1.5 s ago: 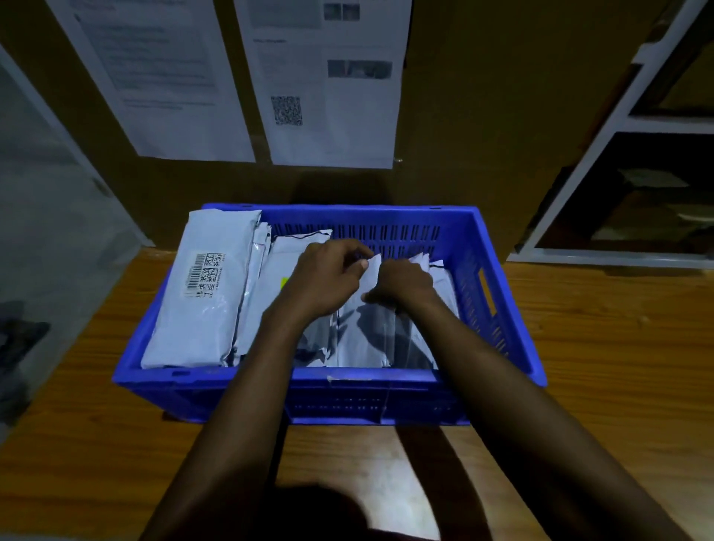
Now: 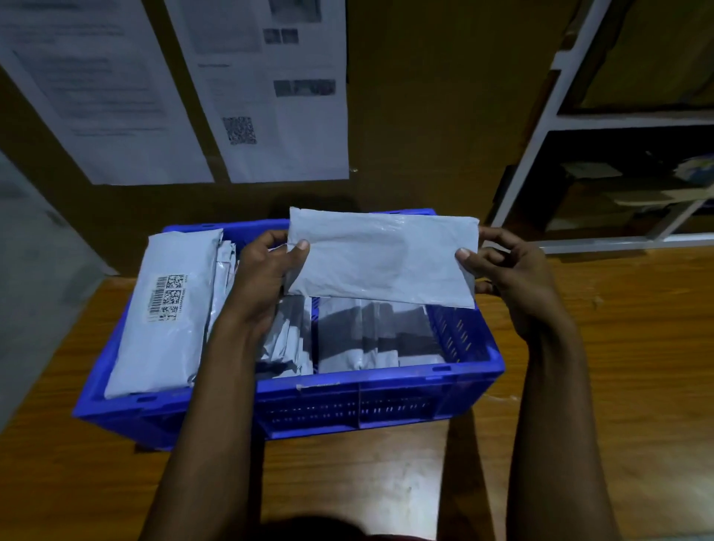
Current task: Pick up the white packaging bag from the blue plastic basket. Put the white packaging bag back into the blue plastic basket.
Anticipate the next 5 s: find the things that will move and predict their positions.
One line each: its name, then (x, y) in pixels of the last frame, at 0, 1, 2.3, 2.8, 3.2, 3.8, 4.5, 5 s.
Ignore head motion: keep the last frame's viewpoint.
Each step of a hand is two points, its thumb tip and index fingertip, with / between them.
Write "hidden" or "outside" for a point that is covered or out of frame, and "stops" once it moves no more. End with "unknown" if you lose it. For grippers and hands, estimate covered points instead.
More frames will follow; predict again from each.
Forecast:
white packaging bag with barcode: (383, 258) (402, 241) (378, 238) (261, 258) (256, 293) (259, 293) (262, 297) (258, 301)
left hand: (307, 244)/(307, 236) (306, 246)/(313, 225) (290, 265)/(286, 265) (205, 322)/(178, 316) (257, 285)/(253, 265) (285, 292)/(270, 277) (270, 326)/(267, 315) (249, 335)/(259, 333)
right hand: (459, 254)/(464, 231) (494, 257)/(487, 236) (395, 240)/(403, 222) (280, 261)/(283, 252) (267, 273)/(281, 265) (339, 262)/(356, 263) (272, 295)/(261, 261) (270, 308)/(253, 267)

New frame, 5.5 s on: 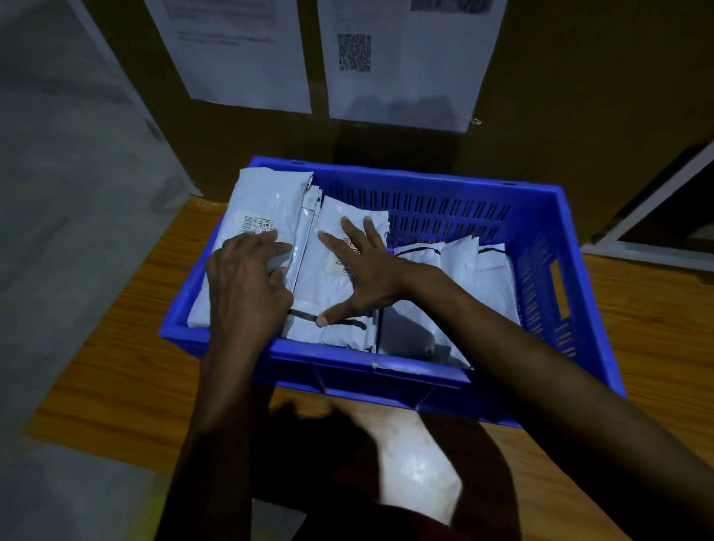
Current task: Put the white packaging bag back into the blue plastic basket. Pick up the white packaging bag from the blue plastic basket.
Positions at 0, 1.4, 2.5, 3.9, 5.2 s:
white packaging bag with barcode: (335, 271) (356, 269) stops
white packaging bag with barcode: (407, 310) (407, 310) (414, 303) (523, 251) (433, 218)
left hand: (279, 276)/(283, 249) (340, 260)/(349, 247) (390, 260)/(403, 249) (441, 201)/(430, 200) (357, 273)/(351, 274)
right hand: (326, 322)/(324, 231) (401, 232)/(417, 203) (427, 293)/(407, 287) (559, 255)/(574, 211) (461, 160)/(477, 155)

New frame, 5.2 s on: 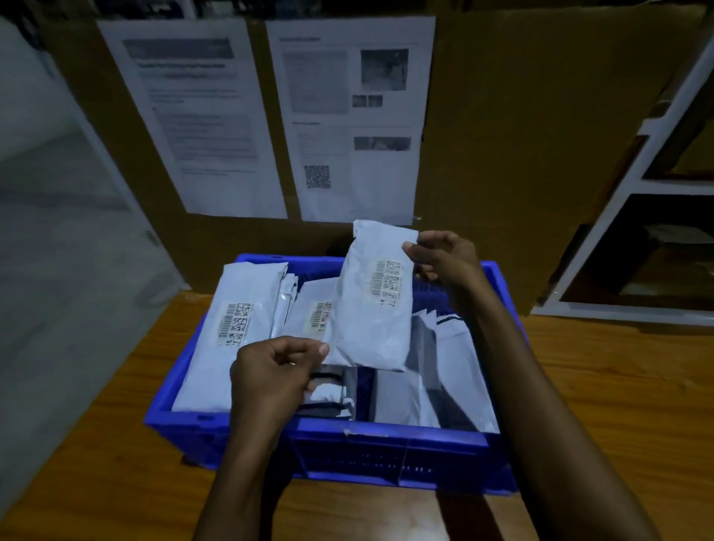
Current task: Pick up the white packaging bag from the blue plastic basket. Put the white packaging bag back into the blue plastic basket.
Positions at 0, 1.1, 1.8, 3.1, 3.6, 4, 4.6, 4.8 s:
white packaging bag with barcode: (376, 296) (313, 342) (311, 339) (311, 339) (311, 339) (311, 339) hidden hidden
white packaging bag with black strip: (399, 385) (399, 385) (398, 371) (415, 308) (431, 325) (406, 325) (311, 328) (303, 329)
left hand: (325, 346)/(320, 347) (337, 349)/(328, 307) (356, 323)/(350, 293) (386, 303)/(387, 292) (363, 320)/(354, 308) (337, 343)/(326, 339) (261, 362)/(256, 371) (286, 339)/(251, 329)
right hand: (404, 248)/(416, 243) (369, 279)/(370, 285) (409, 340)/(418, 341) (463, 277)/(472, 260) (508, 286)/(520, 277) (468, 267)/(472, 289) (351, 266)/(359, 264) (358, 249)/(361, 261)

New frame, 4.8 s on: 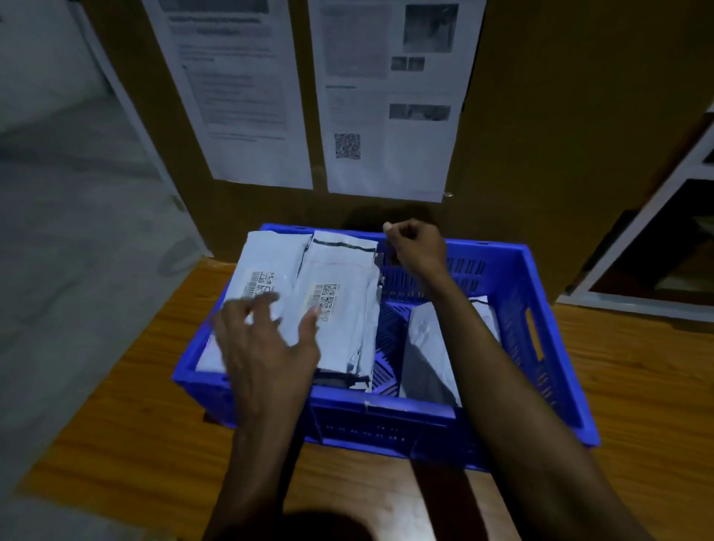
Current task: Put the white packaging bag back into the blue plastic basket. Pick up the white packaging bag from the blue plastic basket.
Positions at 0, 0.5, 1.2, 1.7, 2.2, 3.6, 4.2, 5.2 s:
white packaging bag with yellow sticker: (427, 355) (427, 355) (422, 345) (467, 281) (498, 301) (420, 332) (418, 355) (417, 357)
white packaging bag with barcode: hidden hidden hidden (483, 368) (483, 368) (483, 368) (483, 368) (459, 353)
left hand: (312, 310)/(277, 298) (373, 310)/(357, 278) (446, 319)/(436, 282) (447, 287)/(430, 266) (452, 287)/(447, 292) (427, 286)/(415, 294) (430, 291)/(422, 291) (432, 322)/(423, 320)
right hand: (386, 226)/(388, 238) (416, 249)/(417, 255) (437, 323)/(444, 320) (490, 218)/(516, 203) (532, 237)/(528, 227) (436, 296)/(434, 303) (414, 328)/(419, 319) (457, 311)/(474, 289)

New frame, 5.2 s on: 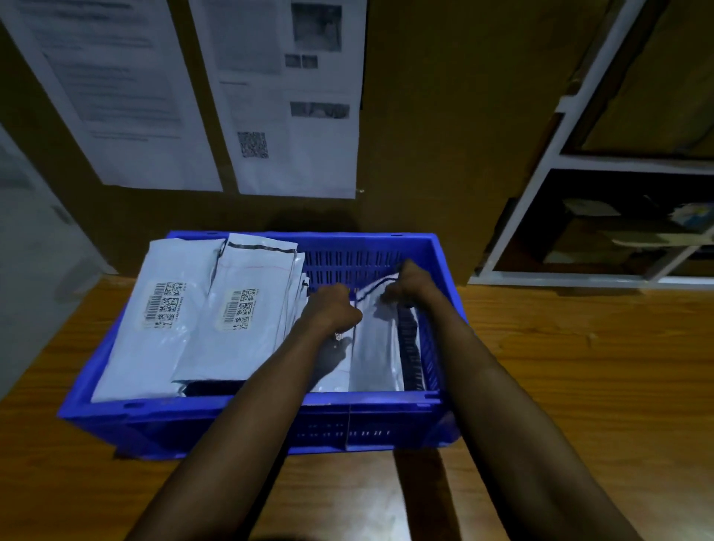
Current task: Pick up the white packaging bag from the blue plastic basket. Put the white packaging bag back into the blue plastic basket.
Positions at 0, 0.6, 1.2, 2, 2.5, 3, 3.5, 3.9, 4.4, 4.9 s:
white packaging bag with barcode: (377, 338) (398, 221) (393, 239) (411, 255) (399, 261) (415, 239) (394, 272) (377, 277) (335, 339) (333, 344)
left hand: (356, 313)/(347, 311) (361, 262)/(355, 276) (306, 230)/(299, 222) (331, 242)/(325, 236) (318, 236)/(321, 242) (344, 248)/(337, 245) (372, 273)/(372, 273) (324, 245)/(320, 232) (352, 255)/(355, 248) (343, 262)/(345, 258)
right hand: (380, 299)/(395, 277) (448, 196)/(453, 197) (459, 253)/(476, 247) (488, 256)/(488, 252) (477, 253)/(475, 264) (447, 249)/(447, 240) (423, 252)/(423, 245) (399, 258)/(399, 258) (357, 329)/(368, 336) (354, 340)/(362, 345)

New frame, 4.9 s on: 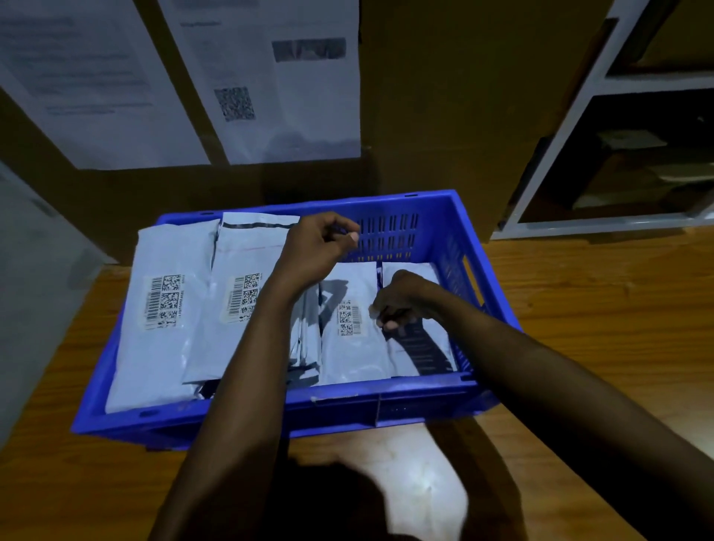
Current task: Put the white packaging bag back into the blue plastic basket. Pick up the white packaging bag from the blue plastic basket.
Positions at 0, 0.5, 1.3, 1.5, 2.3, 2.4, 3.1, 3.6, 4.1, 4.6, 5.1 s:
white packaging bag with barcode: (418, 327) (415, 321) (442, 243) (461, 213) (461, 206) (460, 198) (486, 209) (484, 241) (489, 201) (481, 230) (436, 255)
left hand: (354, 235)/(357, 230) (358, 239)/(361, 233) (394, 293)/(385, 267) (389, 266)/(371, 240) (343, 210)/(350, 201) (338, 207)/(345, 200) (351, 240)/(348, 175) (349, 207)/(351, 216) (351, 217)/(349, 224) (374, 227)/(369, 220) (351, 223)/(351, 218)
right hand: (373, 316)/(382, 321) (392, 300)/(417, 263) (412, 196)/(456, 180) (475, 158)/(488, 171) (558, 210)/(564, 193) (553, 227)/(568, 183) (537, 239)/(541, 211) (543, 221)/(531, 238) (507, 228)/(493, 224) (486, 219)/(494, 223) (426, 214)/(431, 217)

